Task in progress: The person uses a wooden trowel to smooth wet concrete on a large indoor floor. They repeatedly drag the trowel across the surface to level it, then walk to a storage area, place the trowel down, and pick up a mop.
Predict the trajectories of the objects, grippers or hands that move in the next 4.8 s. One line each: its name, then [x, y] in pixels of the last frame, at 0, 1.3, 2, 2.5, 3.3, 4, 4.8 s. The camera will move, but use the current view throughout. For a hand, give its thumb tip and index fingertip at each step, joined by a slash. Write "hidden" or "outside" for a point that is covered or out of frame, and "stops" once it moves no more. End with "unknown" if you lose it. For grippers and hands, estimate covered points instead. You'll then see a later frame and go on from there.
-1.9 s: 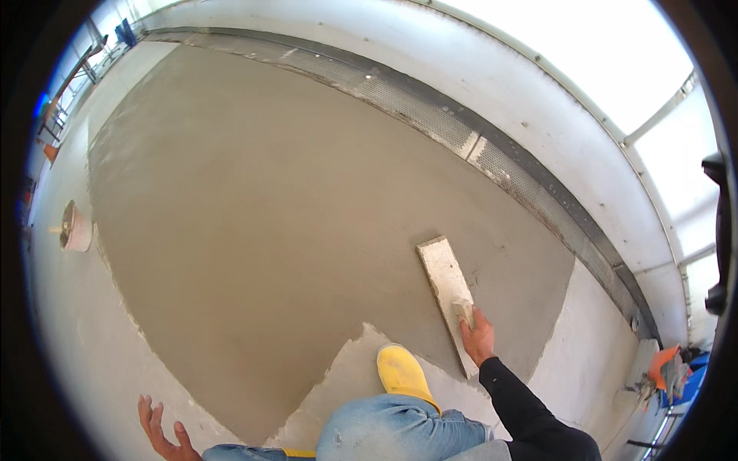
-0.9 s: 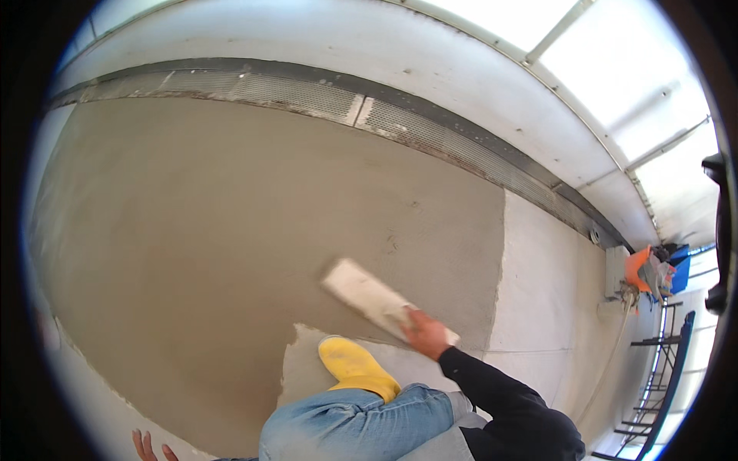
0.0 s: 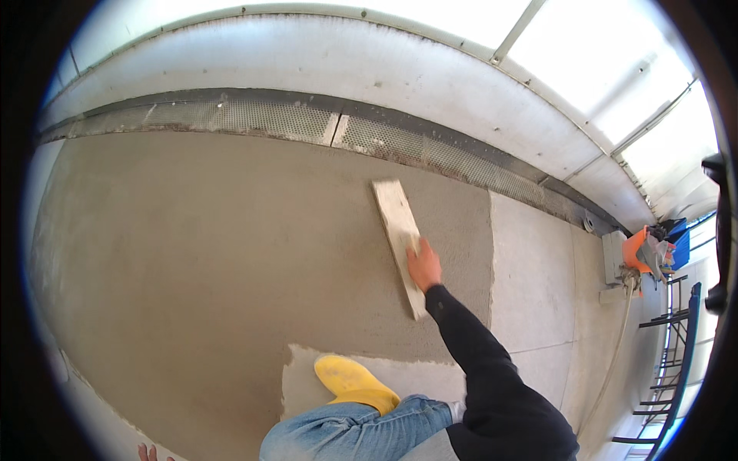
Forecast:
wooden trowel: [404, 247] [395, 272] [457, 246] [477, 264] [449, 291] [450, 341] [412, 294]
left hand: [170, 457]/[153, 446] outside/[154, 453] [171, 454]/[154, 442] [171, 451]/[153, 439] [172, 446]/[156, 434] [170, 447]/[155, 435] outside
right hand: [409, 254]/[421, 244] [404, 283]/[415, 269] [461, 250]/[473, 246] [481, 265]/[492, 264] [455, 300]/[469, 293] [459, 353]/[473, 344] [417, 307]/[428, 293]

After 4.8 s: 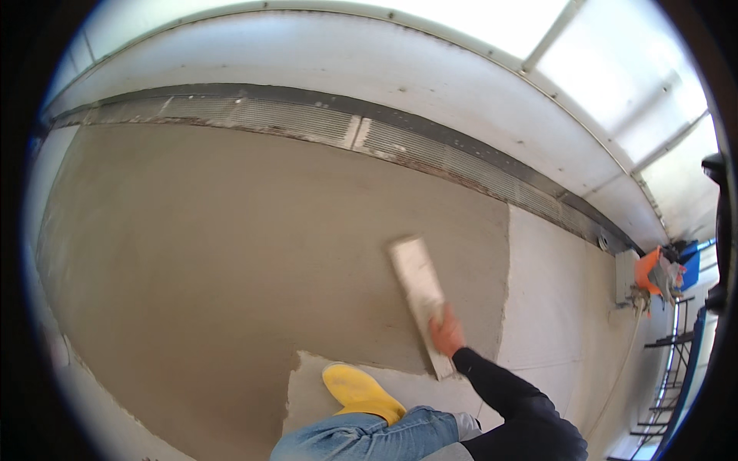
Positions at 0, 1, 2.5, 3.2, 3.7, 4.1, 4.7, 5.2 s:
wooden trowel: [426, 305] [403, 302] [259, 275] [321, 282] [247, 228] [303, 334] [308, 288] [290, 350]
left hand: outside/[156, 460] outside outside outside outside outside outside outside
right hand: [429, 319]/[441, 305] [415, 310]/[426, 294] [264, 274]/[265, 253] [334, 290]/[337, 268] [249, 223]/[249, 206] [321, 336]/[310, 326] [323, 296]/[328, 278] [308, 354]/[300, 336]

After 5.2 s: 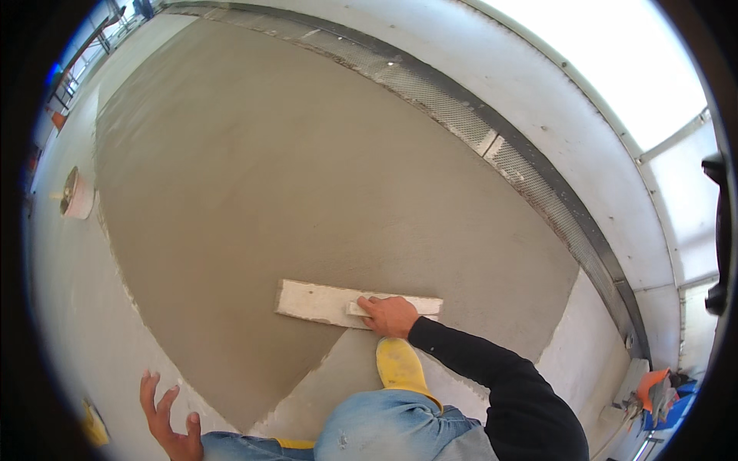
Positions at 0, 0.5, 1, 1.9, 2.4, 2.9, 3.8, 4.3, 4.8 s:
wooden trowel: [355, 308] [522, 333] [406, 265] [299, 333] [107, 424] [72, 380] [56, 226] hidden hidden
pale pink bucket with hand tools: [76, 194] [76, 194] [76, 194] [76, 194] [76, 194] [76, 194] [76, 194] [78, 195] [64, 179]
left hand: [192, 415]/[173, 391] [193, 407]/[174, 384] [239, 433]/[219, 410] outside unknown
right hand: [372, 318]/[372, 299] [523, 336]/[537, 337] [422, 287]/[433, 274] [427, 245]/[422, 173] [91, 429]/[101, 342] [48, 312]/[68, 279] [29, 253]/[36, 253] unknown

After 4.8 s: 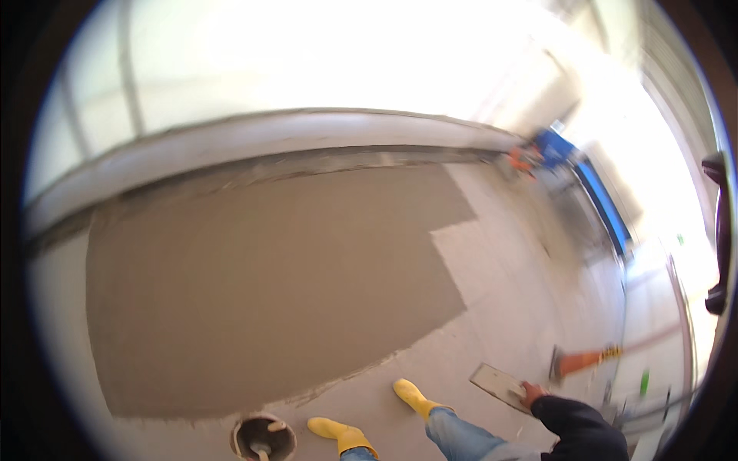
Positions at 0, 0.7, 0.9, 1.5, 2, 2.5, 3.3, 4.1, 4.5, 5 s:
wooden trowel: [512, 391] [546, 386] [560, 345] [574, 207] [564, 198] [553, 179] [541, 175] [547, 183] [549, 186] [550, 177]
pale pink bucket with hand tools: [263, 439] [434, 354] [481, 317] [566, 227] [567, 218] [564, 194] [551, 171] [541, 168] stops
long wooden straightedge: hidden [540, 212] [540, 212] [540, 212] [540, 212] [540, 212] [540, 193] [536, 179] [536, 179] [535, 190]
dirty crumpled work gloves: hidden hidden hidden hidden hidden [524, 169] [524, 169] [520, 173] [537, 178] [527, 191]
left hand: [245, 447]/[238, 447] [454, 299]/[435, 301] [484, 270]/[467, 273] [563, 205]/[555, 213] [565, 191]/[560, 198] [557, 175]/[550, 182] [543, 168]/[539, 173] [541, 167]/[538, 170] [543, 169]/[539, 172] [547, 172]/[542, 174]
right hand: [520, 400]/[523, 387] [548, 392]/[549, 389] [559, 354]/[558, 348] [574, 223]/[575, 212] [584, 244]/[584, 239] [586, 262]/[586, 263] [551, 187]/[550, 188] [520, 174]/[518, 173] [539, 182]/[538, 182] [526, 193]/[525, 194]

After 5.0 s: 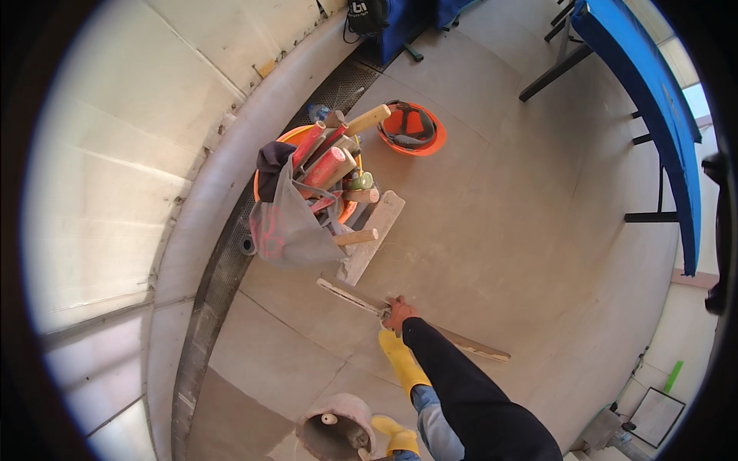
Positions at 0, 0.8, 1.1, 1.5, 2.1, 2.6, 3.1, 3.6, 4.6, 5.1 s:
wooden trowel: outside outside outside [397, 447] [652, 273] [698, 290] [708, 312] [714, 294] [709, 203] [700, 180]
pale pink bucket with hand tools: [337, 429] outside outside [416, 459] [634, 311] [691, 305] [702, 326] [712, 300] [706, 218] [699, 196]
long wooden straightedge: [406, 319] [584, 420] [586, 452] [594, 447] [626, 440] [637, 442] [654, 422] [678, 384] [714, 281] [714, 254]
dirty crumpled work gloves: [389, 311] [558, 409] [566, 440] [571, 440] [612, 433] [632, 432] [651, 413] [675, 377] [708, 281] [709, 253]
left hand: outside outside outside outside/[378, 445] [663, 261]/[651, 265] [706, 277]/[698, 281] [715, 302]/[709, 304] [718, 284]/[714, 288] [712, 197]/[709, 199] [702, 176]/[700, 179]
right hand: [388, 317]/[391, 305] [548, 404]/[562, 390] [578, 430]/[586, 425] [578, 434]/[580, 432] [611, 431]/[608, 433] [629, 433]/[624, 438] [649, 415]/[643, 422] [673, 382]/[670, 387] [707, 283]/[706, 286] [709, 256]/[708, 260]

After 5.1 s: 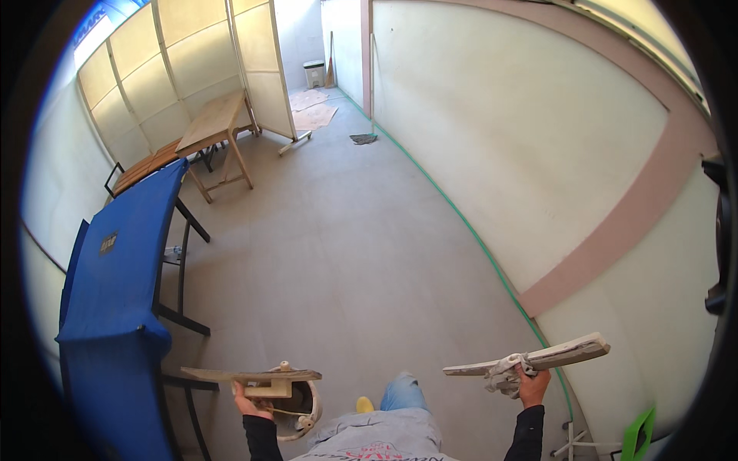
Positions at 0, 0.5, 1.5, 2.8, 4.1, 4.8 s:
wooden trowel: [254, 377] [274, 246] [319, 107] [310, 68] [260, 66] [226, 81]
pale pink bucket with hand tools: [287, 405] [303, 260] [328, 114] [314, 70] [264, 65] [231, 80]
long wooden straightedge: [529, 360] [489, 209] [421, 105] [355, 61] [294, 57] [247, 64]
dirty crumpled work gloves: [505, 376] [477, 221] [411, 112] [350, 65] [293, 60] [247, 68]
left hand: [234, 382]/[248, 383] [254, 245]/[262, 248] [310, 103]/[315, 107] [305, 66]/[310, 68] [256, 65]/[259, 66] [224, 81]/[225, 83]
right hand: [517, 366]/[528, 362] [480, 210]/[488, 208] [414, 107]/[420, 107] [351, 62]/[355, 62] [293, 58]/[294, 58] [246, 66]/[246, 66]

